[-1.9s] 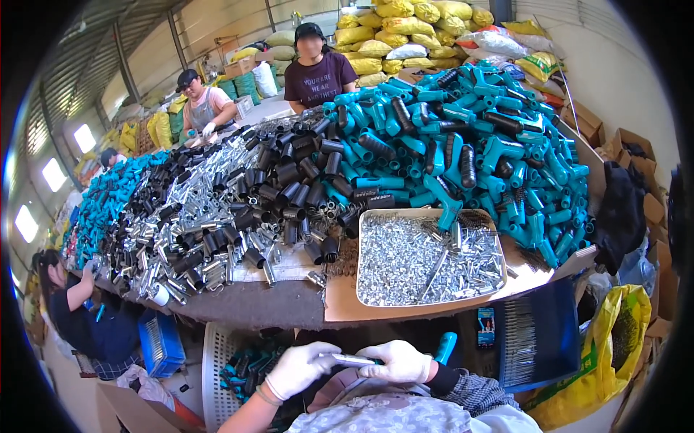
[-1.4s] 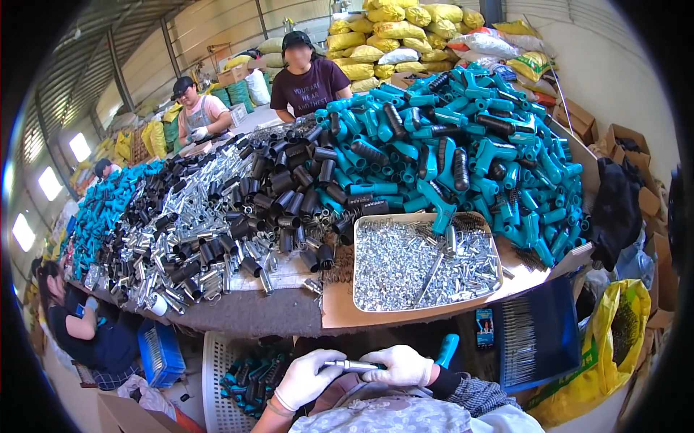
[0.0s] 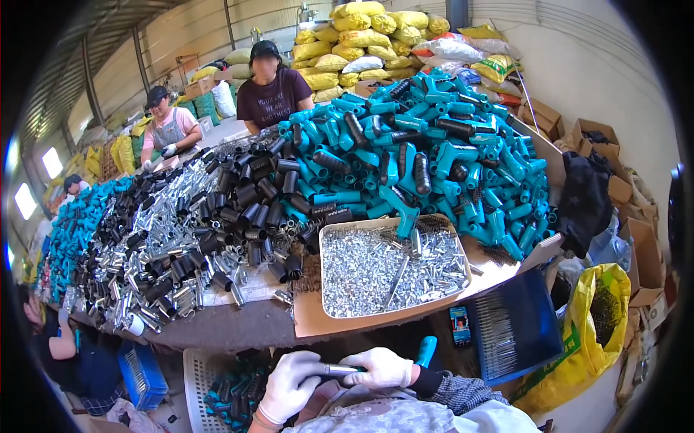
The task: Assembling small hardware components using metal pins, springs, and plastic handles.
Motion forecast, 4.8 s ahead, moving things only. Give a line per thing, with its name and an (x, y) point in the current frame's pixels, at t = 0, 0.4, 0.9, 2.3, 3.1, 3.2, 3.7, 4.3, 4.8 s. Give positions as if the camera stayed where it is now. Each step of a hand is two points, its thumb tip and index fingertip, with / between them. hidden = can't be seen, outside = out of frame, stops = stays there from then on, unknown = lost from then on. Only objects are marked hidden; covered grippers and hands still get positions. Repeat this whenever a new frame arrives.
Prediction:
teal and black pistol-grip tool: (377, 370) (375, 367) (369, 354) (346, 382) hidden hidden hidden (263, 376) (209, 390)
left hand: (319, 376)/(319, 365) (324, 376)/(318, 354) (356, 391)/(348, 348) (349, 388)/(340, 371) (362, 376)/(354, 369) (358, 374)/(351, 369) (358, 370)/(352, 367) (266, 400)/(262, 378) (217, 407)/(207, 390)
right hand: (346, 382)/(339, 368) (348, 380)/(340, 368) (391, 342)/(368, 347) (325, 323)/(324, 325) (342, 349)/(346, 345) (338, 349)/(344, 347) (341, 343)/(344, 345) outside outside

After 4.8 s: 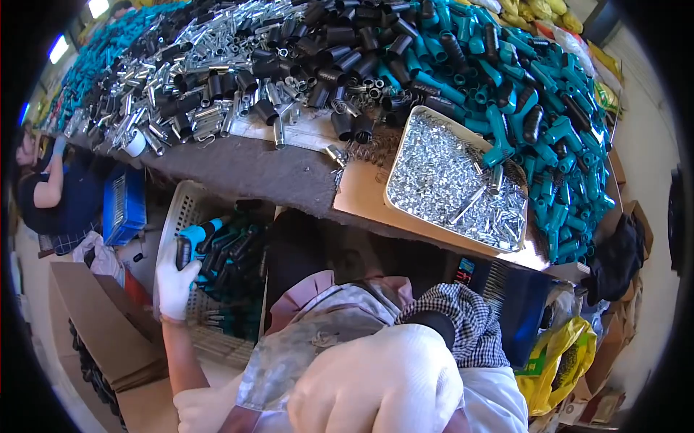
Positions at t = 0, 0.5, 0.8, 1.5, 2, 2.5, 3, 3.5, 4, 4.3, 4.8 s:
teal and black pistol-grip tool: (193, 237) (207, 220) (183, 208) (181, 241) stops
slotted steel tube: (279, 132) (279, 132) (279, 132) (279, 132) (279, 132) (279, 132) (279, 132) (279, 132) (279, 132) (278, 120) (342, 181)
left hand: (193, 262)/(189, 237) (208, 232)/(204, 211) (179, 222)/(180, 204) (226, 216)/(222, 209) (243, 230)/(241, 226) (221, 234)/(219, 231) (215, 249)/(220, 236) (217, 258)/(218, 244) (264, 248)/(265, 225) (281, 133)/(273, 120) (330, 195)/(337, 170)
right hand: outside (394, 426)/outside (357, 413)/outside (338, 246)/(313, 240) (365, 231)/(354, 228) (359, 237)/(348, 232) (359, 237)/(348, 233) (356, 241)/(342, 239) (358, 255)/(342, 252) (317, 212)/(308, 203) (338, 181)/(327, 170)

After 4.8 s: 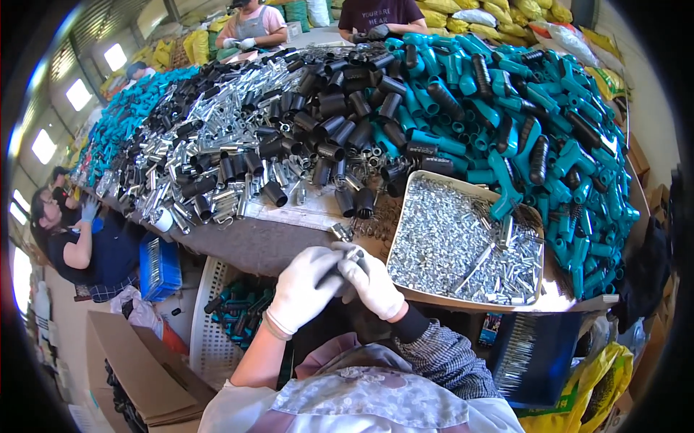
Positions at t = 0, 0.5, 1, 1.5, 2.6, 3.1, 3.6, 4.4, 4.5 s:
slotted steel tube: (345, 263) (340, 276) (305, 266) (315, 274) (316, 265) (331, 268) (323, 267) (329, 283) (329, 282)
narrow steel nozzle: hidden hidden (260, 244) (278, 256) (268, 249) (300, 242) (281, 256) (313, 287) (313, 287)
left hand: (337, 276)/(340, 253) (292, 166)/(296, 160) (253, 238)/(264, 235) (289, 251)/(290, 252) (282, 247)/(288, 245) (305, 242)/(310, 243) (286, 257)/(291, 252) (299, 281)/(313, 284) (298, 280)/(314, 282)
right hand: (342, 263)/(334, 250) (328, 291)/(328, 265) (323, 295)/(323, 272) (323, 298)/(321, 270) (331, 284)/(327, 272) (331, 286)/(330, 271) (329, 283)/(329, 260) (325, 298)/(324, 275) (326, 297)/(324, 275)

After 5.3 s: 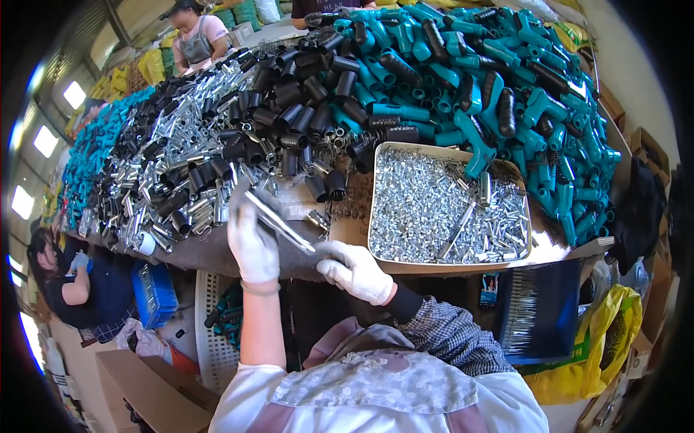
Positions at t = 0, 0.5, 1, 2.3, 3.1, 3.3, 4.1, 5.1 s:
slotted steel tube: (293, 236) (282, 247) (273, 257) (273, 278) (277, 263) (277, 262) (277, 265) (264, 258)
narrow steel nozzle: (259, 205) (263, 221) (266, 235) (264, 254) (258, 242) (259, 242) (264, 244) hidden
dark coil spring: hidden hidden (269, 194) (283, 230) (290, 223) (288, 227) (289, 232) (292, 247)
left hand: (247, 198)/(250, 179) (300, 181)/(292, 177) (267, 204)/(282, 209) (254, 248)/(279, 247) (241, 217)/(253, 211) (242, 212)/(254, 209) (252, 221)/(269, 216) (289, 255)/(273, 246)
right hand: (318, 269)/(311, 255) (320, 267)/(311, 264) (320, 264)/(312, 257) (299, 245)/(290, 233) (313, 235)/(308, 225) (309, 239)/(305, 222) (316, 236)/(309, 226) (304, 250)/(293, 247)

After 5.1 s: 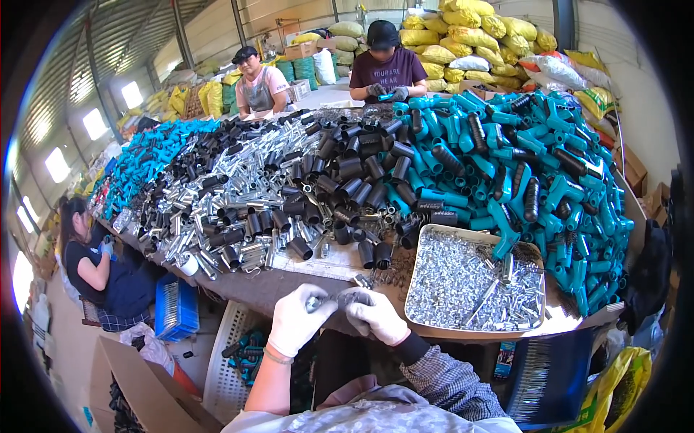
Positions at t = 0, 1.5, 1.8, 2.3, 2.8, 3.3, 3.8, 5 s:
slotted steel tube: (313, 304) (293, 339) (288, 344) (272, 384) (297, 332) (314, 336) (380, 350) (383, 363)
narrow steel nozzle: hidden hidden hidden (275, 363) (277, 341) (280, 314) hidden (349, 364)
dark coil spring: (339, 300) (320, 334) (317, 336) (314, 343) (358, 307) (354, 347) hidden (400, 360)
left hand: (336, 306)/(323, 296) (310, 344)/(305, 333) (308, 348)/(304, 338) (288, 344)/(300, 347) (318, 286)/(315, 277) (259, 297)/(268, 283) (366, 336)/(371, 328) (361, 370)/(363, 360)
right hand: (350, 304)/(340, 301) (327, 344)/(318, 323) (324, 341)/(319, 325) (324, 344)/(318, 327) (363, 296)/(342, 300) (351, 355)/(343, 338) (389, 359)/(379, 341) (413, 358)/(394, 351)

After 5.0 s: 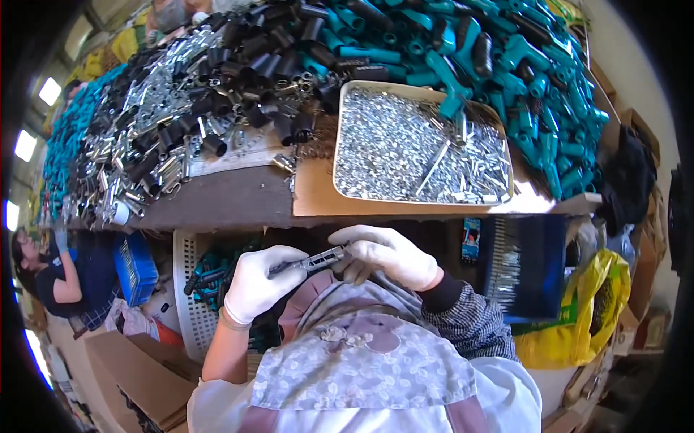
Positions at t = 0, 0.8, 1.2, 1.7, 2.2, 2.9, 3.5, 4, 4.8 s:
slotted steel tube: (323, 259) (365, 278) (356, 266) (359, 268) (346, 262) (276, 227) (292, 245) (327, 263) (330, 259)
narrow steel nozzle: (285, 267) (341, 281) (330, 274) (332, 279) (319, 273) (264, 255) (265, 270) (293, 281) (292, 279)
dark coil spring: (343, 251) (363, 256) (371, 257) (373, 260) (360, 250) (283, 203) (309, 225) (347, 249) (347, 245)
long steel firing pin: hidden hidden hidden hidden (532, 259) (322, 256) (363, 229) (368, 245) (352, 242)
left hand: (301, 272)/(301, 259) (354, 287)/(356, 271) (344, 277)/(346, 262) (346, 281)/(347, 267) (333, 278)/(334, 264) (279, 251)/(272, 229) (286, 272)/(275, 247) (312, 279)/(309, 259) (315, 280)/(310, 261)
right hand: (356, 247)/(334, 241) (389, 282)/(378, 267) (512, 288)/(512, 286) (494, 290)/(493, 282) (524, 262)/(530, 260) (330, 264)/(316, 249) (388, 230)/(384, 228) (371, 251)/(367, 246) (377, 258)/(363, 236)

